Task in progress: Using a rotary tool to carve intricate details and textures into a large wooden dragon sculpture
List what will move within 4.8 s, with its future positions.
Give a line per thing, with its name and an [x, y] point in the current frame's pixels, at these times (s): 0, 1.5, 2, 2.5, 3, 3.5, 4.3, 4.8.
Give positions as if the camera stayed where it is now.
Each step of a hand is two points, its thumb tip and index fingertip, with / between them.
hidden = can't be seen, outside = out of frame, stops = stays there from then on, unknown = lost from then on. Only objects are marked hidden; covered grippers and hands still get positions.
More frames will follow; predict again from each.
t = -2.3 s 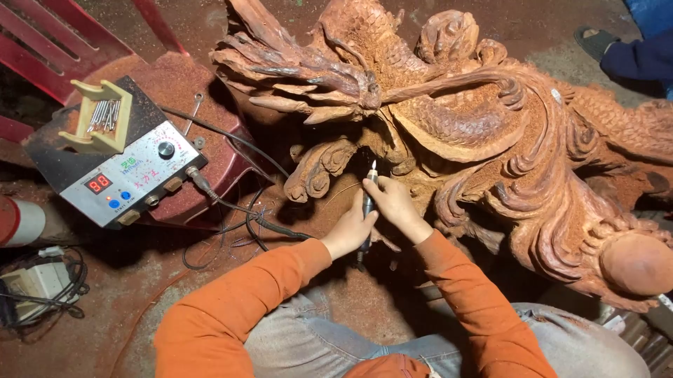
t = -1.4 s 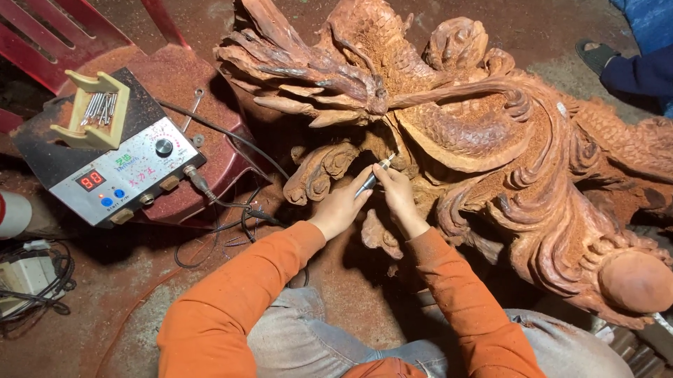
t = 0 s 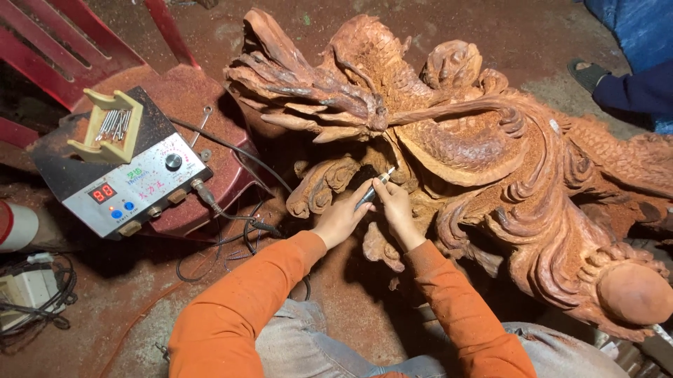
black corded rotary carving handpiece: [366, 196] [412, 215] [410, 216] [387, 226] [362, 186] [368, 187] [372, 198] [373, 200]
left hand: [367, 206]/[371, 180] [410, 197]/[393, 191] [404, 196]/[393, 193] [388, 211]/[377, 203] [383, 200]/[375, 179] [377, 191]/[379, 166] [379, 206]/[385, 184] [384, 209]/[387, 184]
right hand: [379, 179]/[375, 188] [394, 178]/[402, 191] [395, 177]/[403, 191] [384, 191]/[388, 205] [388, 185]/[385, 197] [383, 178]/[377, 187] [386, 185]/[377, 198] [385, 184]/[377, 200]

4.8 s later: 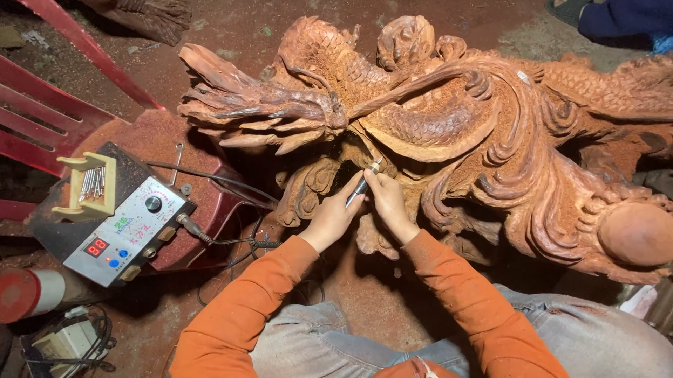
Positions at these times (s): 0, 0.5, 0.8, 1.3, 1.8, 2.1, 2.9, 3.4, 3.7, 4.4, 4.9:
black corded rotary carving handpiece: [356, 191] [364, 205] [364, 201] [370, 201] [365, 199] [365, 203] [367, 199] [377, 225] [411, 229] [428, 209] [427, 211]
left hand: [363, 198]/[363, 172] [370, 211]/[371, 186] [373, 209]/[371, 182] [376, 210]/[374, 179] [368, 210]/[372, 181] [367, 214]/[370, 185] [369, 211]/[373, 182] [382, 222]/[367, 198] [425, 239]/[402, 207] [435, 217]/[407, 189] [433, 218]/[404, 190]
right hand: [368, 172]/[365, 188] [376, 183]/[370, 194] [373, 177]/[367, 189] [377, 174]/[374, 189] [376, 177]/[371, 184] [374, 181]/[370, 188] [377, 178]/[370, 188] [371, 191]/[370, 206] [383, 188]/[399, 203] [403, 170]/[424, 180] [404, 173]/[424, 181]

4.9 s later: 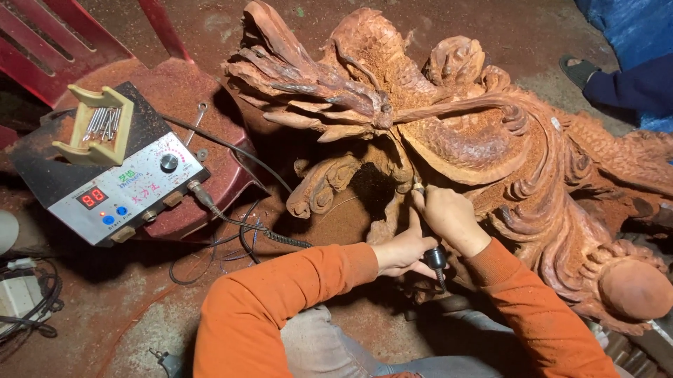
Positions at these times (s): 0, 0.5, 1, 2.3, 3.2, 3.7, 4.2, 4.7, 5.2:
black corded rotary carving handpiece: [429, 234] [411, 238] [361, 196] [369, 183] [364, 208] [362, 194] [363, 201] [370, 205] [375, 220]
left hand: [436, 243]/[408, 209] [420, 251]/[393, 216] [371, 203]/[370, 176] [379, 192]/[376, 166] [372, 222]/[377, 192] [368, 207]/[375, 178] [364, 215]/[376, 191] [373, 218]/[383, 194] [382, 231]/[387, 204]
right hand: [414, 193]/[429, 204] [401, 204]/[418, 215] [372, 172]/[368, 183] [378, 161]/[371, 176] [377, 191]/[366, 198] [371, 177]/[362, 189] [375, 189]/[365, 198] [385, 189]/[376, 201] [385, 200]/[373, 204]

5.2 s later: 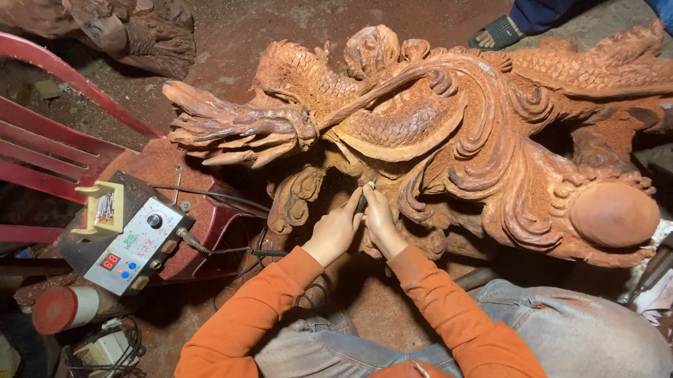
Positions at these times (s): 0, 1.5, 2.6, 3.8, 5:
black corded rotary carving handpiece: [360, 207] [385, 227] [401, 157] [360, 189] [362, 194]
left hand: [360, 216]/[360, 189] [388, 232]/[365, 214] [415, 171]/[396, 164] [366, 205]/[356, 170] [365, 206]/[368, 181]
right hand: [368, 186]/[362, 193] [349, 207]/[359, 202] [384, 162]/[391, 149] [354, 186]/[359, 191] [365, 189]/[370, 196]

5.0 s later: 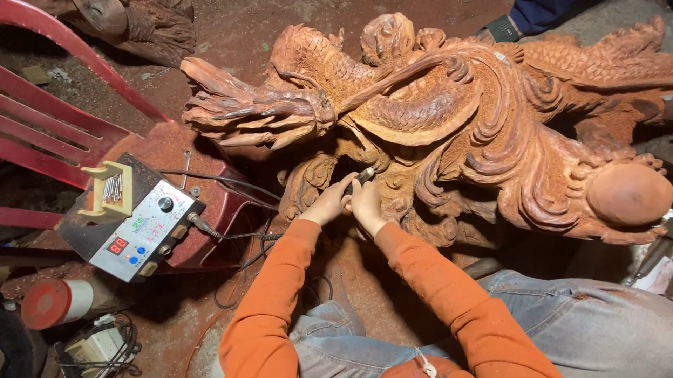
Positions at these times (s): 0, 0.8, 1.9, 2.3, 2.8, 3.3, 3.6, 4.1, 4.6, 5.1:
right hand: [354, 181]/[358, 188] [357, 181]/[357, 188] [358, 182]/[355, 194] [355, 183]/[355, 196] [346, 185]/[348, 199] [357, 186]/[354, 192] stops

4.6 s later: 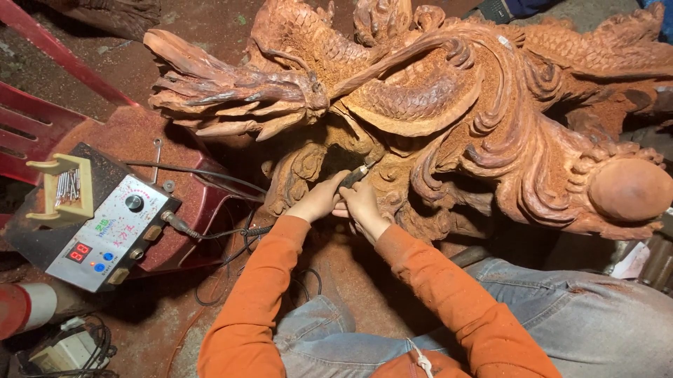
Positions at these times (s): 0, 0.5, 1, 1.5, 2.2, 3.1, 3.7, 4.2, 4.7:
black corded rotary carving handpiece: [345, 185] [343, 184] [344, 182] [344, 178] [325, 221] [320, 260] [327, 270] [323, 252] [321, 241]
left hand: [341, 196]/[351, 172] [337, 194]/[346, 171] [338, 193]/[346, 169] [337, 194]/[343, 169] [340, 221]/[321, 197] unknown
right hand: [343, 186]/[344, 185] [340, 186]/[345, 185] [338, 186]/[341, 184] [338, 180]/[341, 181] [326, 183]/[319, 195] [306, 221]/[307, 243] [327, 244]/[319, 251] [337, 234]/[322, 246] [336, 227]/[320, 234]

